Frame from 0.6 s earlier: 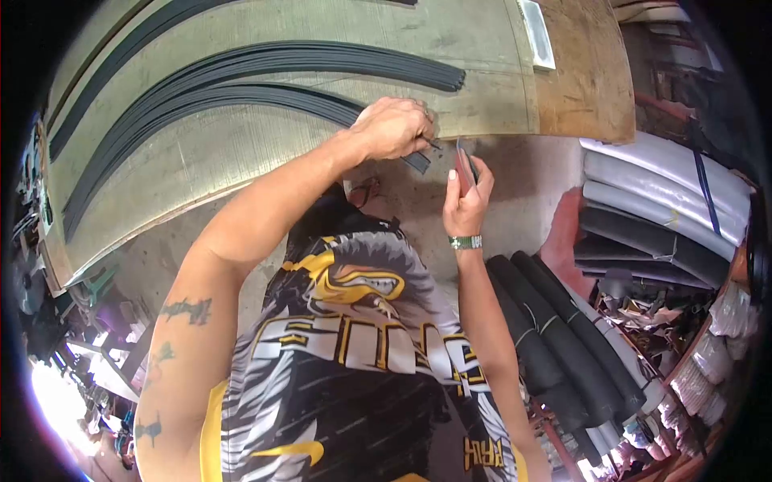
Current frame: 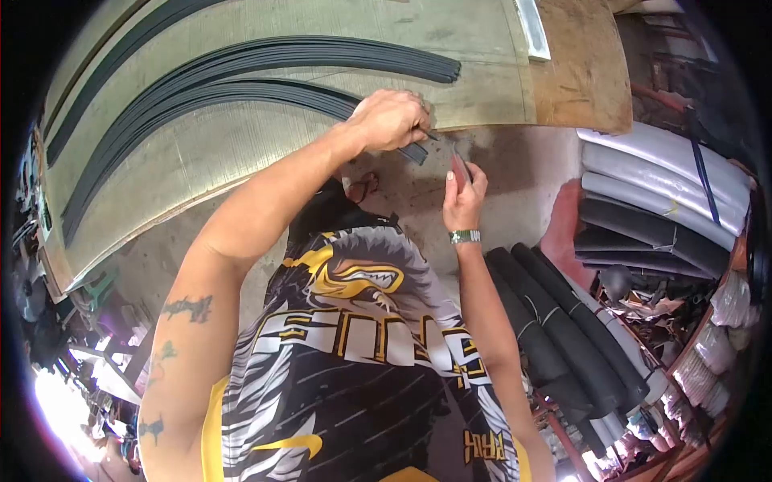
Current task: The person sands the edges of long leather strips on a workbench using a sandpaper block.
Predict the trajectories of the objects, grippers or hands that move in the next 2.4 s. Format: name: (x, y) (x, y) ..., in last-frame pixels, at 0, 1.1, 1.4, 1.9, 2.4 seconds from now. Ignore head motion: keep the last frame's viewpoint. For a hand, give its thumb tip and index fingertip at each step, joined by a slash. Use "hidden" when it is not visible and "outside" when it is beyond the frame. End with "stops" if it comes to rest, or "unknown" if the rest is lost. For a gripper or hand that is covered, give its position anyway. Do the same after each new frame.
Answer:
sandpaper block: (461, 171) (447, 141) (450, 143) (465, 169) (445, 149)
right hand: (451, 175)/(456, 158) (433, 155)/(440, 130) (435, 158)/(443, 129) (450, 173)/(456, 152) (432, 159)/(442, 136)

